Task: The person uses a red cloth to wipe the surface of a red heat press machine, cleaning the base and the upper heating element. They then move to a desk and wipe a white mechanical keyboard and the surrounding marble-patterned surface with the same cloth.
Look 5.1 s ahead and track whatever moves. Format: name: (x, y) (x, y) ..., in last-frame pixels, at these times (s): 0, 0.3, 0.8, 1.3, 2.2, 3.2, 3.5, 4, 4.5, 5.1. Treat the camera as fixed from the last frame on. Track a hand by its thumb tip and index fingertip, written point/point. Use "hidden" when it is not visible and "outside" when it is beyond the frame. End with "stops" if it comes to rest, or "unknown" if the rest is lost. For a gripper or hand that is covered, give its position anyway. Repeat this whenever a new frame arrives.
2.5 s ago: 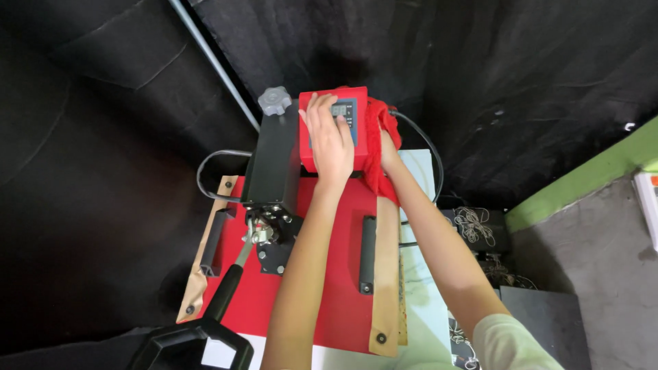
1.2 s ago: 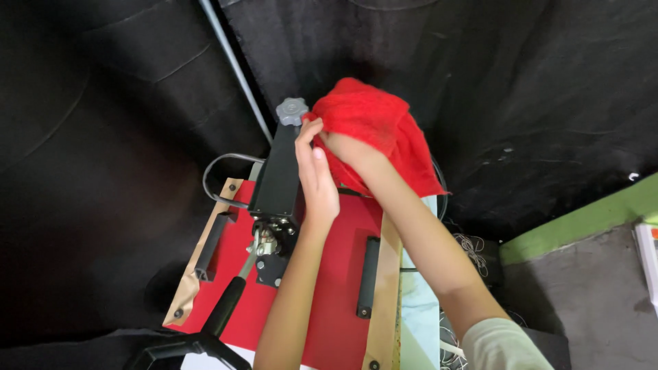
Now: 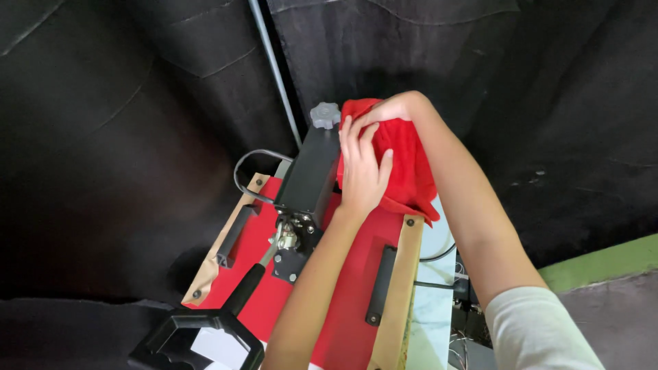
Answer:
red cloth: (399, 156) (399, 152) (382, 126) (377, 142) (372, 133) (346, 129) (350, 140) (372, 140) (364, 144) (350, 161)
left hand: (390, 151)/(374, 124) (387, 149)/(372, 120) (388, 180)/(379, 160) (356, 168)/(335, 143) (357, 170)/(339, 146) (358, 177)/(325, 151) (354, 178)/(322, 152) (336, 193)/(301, 170) (341, 190)/(309, 163) (334, 243)/(336, 239)
right hand: (356, 126)/(355, 133) (361, 126)/(360, 132) (357, 156)/(350, 142) (334, 119)/(339, 97) (319, 102)/(329, 104) (303, 151)/(315, 155) (318, 166)/(320, 164) (345, 79)/(346, 87) (310, 94)/(318, 92) (327, 160)/(322, 146)

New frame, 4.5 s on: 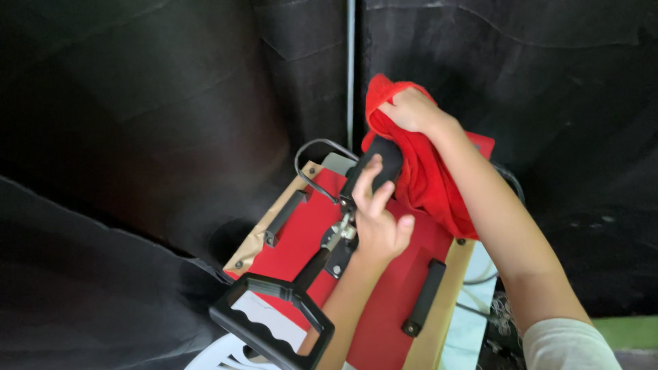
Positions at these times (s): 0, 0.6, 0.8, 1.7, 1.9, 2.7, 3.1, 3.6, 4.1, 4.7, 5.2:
red cloth: (424, 162) (413, 180) (410, 184) (420, 191) (408, 183) (422, 179) (418, 187) (415, 193) (422, 197) (439, 197) (444, 190)
left hand: (411, 213)/(386, 180) (386, 262)/(390, 258) (363, 258)/(368, 252) (397, 219)/(345, 179) (394, 215)/(347, 179) (375, 212)/(360, 183) (370, 215)/(356, 188) (376, 213)/(360, 188) stops
right hand: (381, 102)/(387, 102) (391, 175)/(387, 159) (371, 155)/(372, 145) (395, 161)/(389, 149) (384, 185)/(376, 172) (412, 159)/(406, 143) (401, 156)/(401, 145) (406, 176)/(419, 163) (392, 178)/(382, 147) (392, 170)/(388, 159) (391, 147)/(389, 145)

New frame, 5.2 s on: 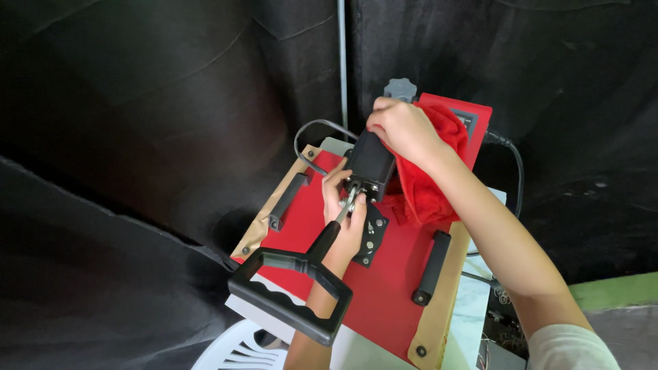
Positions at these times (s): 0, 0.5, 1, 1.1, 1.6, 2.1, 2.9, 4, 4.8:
red cloth: (428, 170) (429, 158) (431, 154) (427, 153) (419, 177) (420, 159) (413, 159) (419, 188) (402, 185)
left hand: (362, 195)/(347, 172) (362, 195)/(347, 173) (363, 195)/(348, 173) (360, 197)/(343, 173) (358, 200)/(340, 177) (356, 203)/(336, 179) (351, 207)/(333, 183) (353, 200)/(333, 174) (352, 199)/(333, 174)
right hand: (374, 130)/(372, 128) (368, 132)/(367, 114) (366, 138)/(372, 119) (356, 155)/(361, 138) (367, 134)/(369, 121) (346, 178)/(355, 163) (352, 184)/(340, 180) (386, 142)/(381, 148) (362, 172)/(356, 161)

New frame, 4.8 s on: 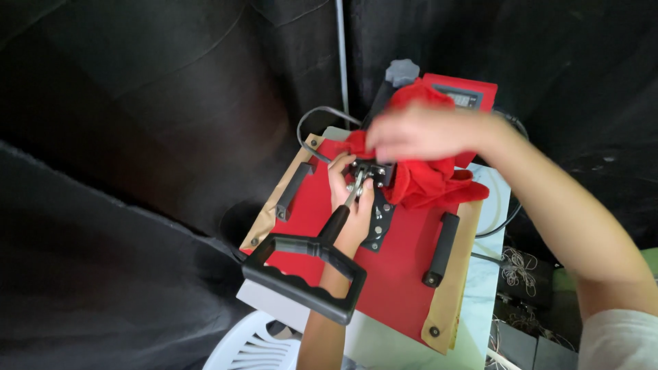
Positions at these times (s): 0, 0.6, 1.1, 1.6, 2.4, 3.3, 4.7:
red cloth: (422, 164) (415, 137) (415, 155) (418, 191) (324, 294) (408, 121) (366, 136)
left hand: (370, 182)/(351, 158) (369, 185)/(352, 162) (364, 185)/(353, 165) (368, 181)/(356, 163) (290, 265)/(296, 251) (423, 131)/(429, 121) (345, 127)/(354, 132)
right hand: (382, 154)/(375, 143) (385, 181)/(371, 163) (396, 145)/(400, 114) (375, 187)/(390, 165) (323, 251)/(319, 238) (447, 151)/(429, 142) (455, 167)/(452, 150)

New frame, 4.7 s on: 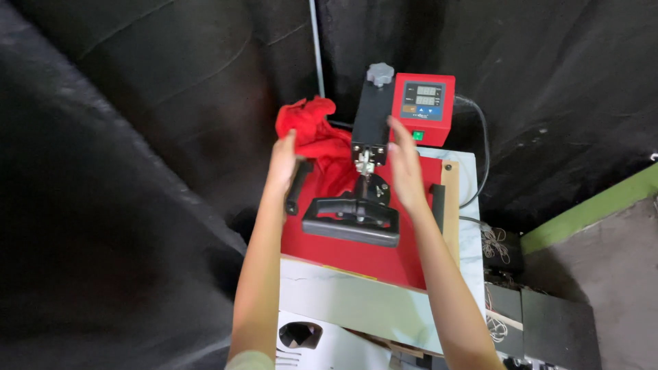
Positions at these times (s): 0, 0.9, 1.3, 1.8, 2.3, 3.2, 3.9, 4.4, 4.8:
red cloth: (317, 139) (343, 116) (342, 162) (316, 160) (290, 165) (282, 227) (398, 283) (417, 294) (459, 227)
left hand: (296, 133)/(306, 137) (360, 107)/(365, 109) (365, 138)/(356, 138) (319, 136)/(315, 130) (281, 152)/(281, 157) (256, 232)/(259, 225) (330, 251)/(330, 240) (375, 296)/(384, 286) (370, 242)/(360, 219)
right hand: (391, 145)/(386, 131) (328, 177)/(345, 145) (337, 183)/(353, 151) (324, 179)/(331, 152) (291, 181)/(300, 152) (280, 260)/(292, 243) (336, 278)/(365, 254) (462, 323)/(459, 318) (409, 229)/(425, 210)

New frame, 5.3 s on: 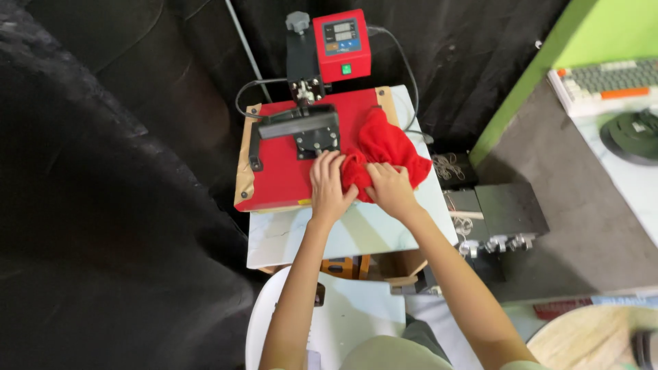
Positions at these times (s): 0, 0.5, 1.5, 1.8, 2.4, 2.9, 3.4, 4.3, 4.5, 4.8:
red cloth: (382, 154) (419, 217) outside outside outside outside outside outside outside outside
left hand: (355, 184)/(342, 155) (399, 224)/(399, 206) (592, 356)/(591, 349) outside outside outside outside outside outside outside
right hand: (366, 187)/(368, 164) (430, 231)/(433, 206) outside outside outside outside outside outside outside outside

